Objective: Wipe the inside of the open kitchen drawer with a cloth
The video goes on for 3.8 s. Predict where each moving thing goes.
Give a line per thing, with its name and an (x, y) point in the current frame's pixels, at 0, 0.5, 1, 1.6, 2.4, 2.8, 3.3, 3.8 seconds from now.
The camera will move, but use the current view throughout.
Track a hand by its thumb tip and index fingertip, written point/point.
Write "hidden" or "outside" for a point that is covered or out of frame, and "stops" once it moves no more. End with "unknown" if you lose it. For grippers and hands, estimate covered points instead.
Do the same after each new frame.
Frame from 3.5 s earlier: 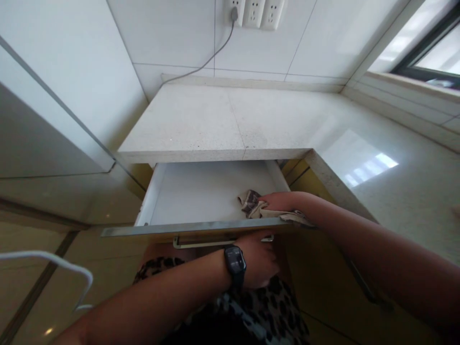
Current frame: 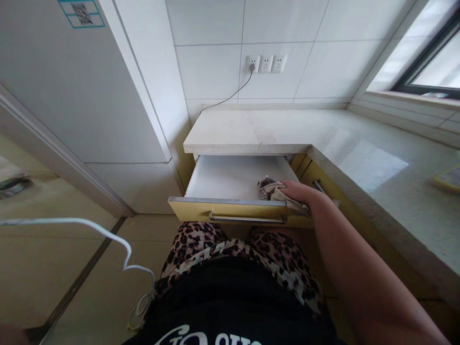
beige and brown patterned cloth: (276, 193) (256, 195) stops
right hand: (277, 191)/(275, 190) (261, 196)/(261, 195) stops

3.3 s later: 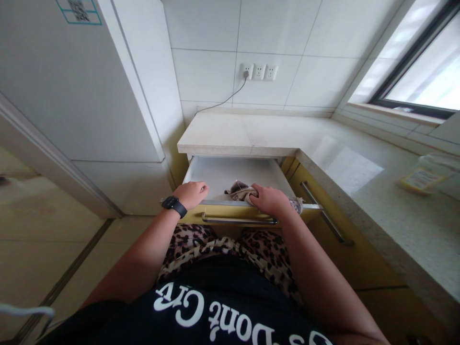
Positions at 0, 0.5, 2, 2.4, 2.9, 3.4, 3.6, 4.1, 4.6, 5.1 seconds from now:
beige and brown patterned cloth: (247, 194) (247, 193) (246, 193) (246, 193) (231, 197) (254, 194) (276, 192) (247, 193) (240, 193) (240, 193)
right hand: (251, 196)/(254, 194) (251, 195)/(253, 193) (250, 196)/(254, 194) (251, 196)/(254, 194) (214, 194)/(219, 192) (256, 196)/(261, 195) (278, 195)/(283, 194) (247, 195)/(253, 195) (241, 196)/(248, 194) (241, 195)/(247, 194)

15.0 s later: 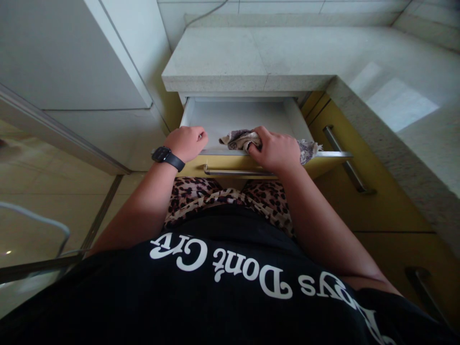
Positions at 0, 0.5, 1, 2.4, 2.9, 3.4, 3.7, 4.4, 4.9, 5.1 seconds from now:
beige and brown patterned cloth: (248, 140) (247, 140) (248, 140) (247, 140) (248, 140) (247, 140) (248, 141) (288, 139) (260, 140) (262, 140)
right hand: (252, 143)/(258, 134) (252, 144)/(258, 134) (252, 144)/(259, 135) (252, 145)/(259, 134) (252, 144)/(260, 134) (251, 144)/(259, 134) (251, 145)/(259, 134) (290, 141)/(298, 136) (262, 140)/(270, 138) (263, 142)/(270, 136)

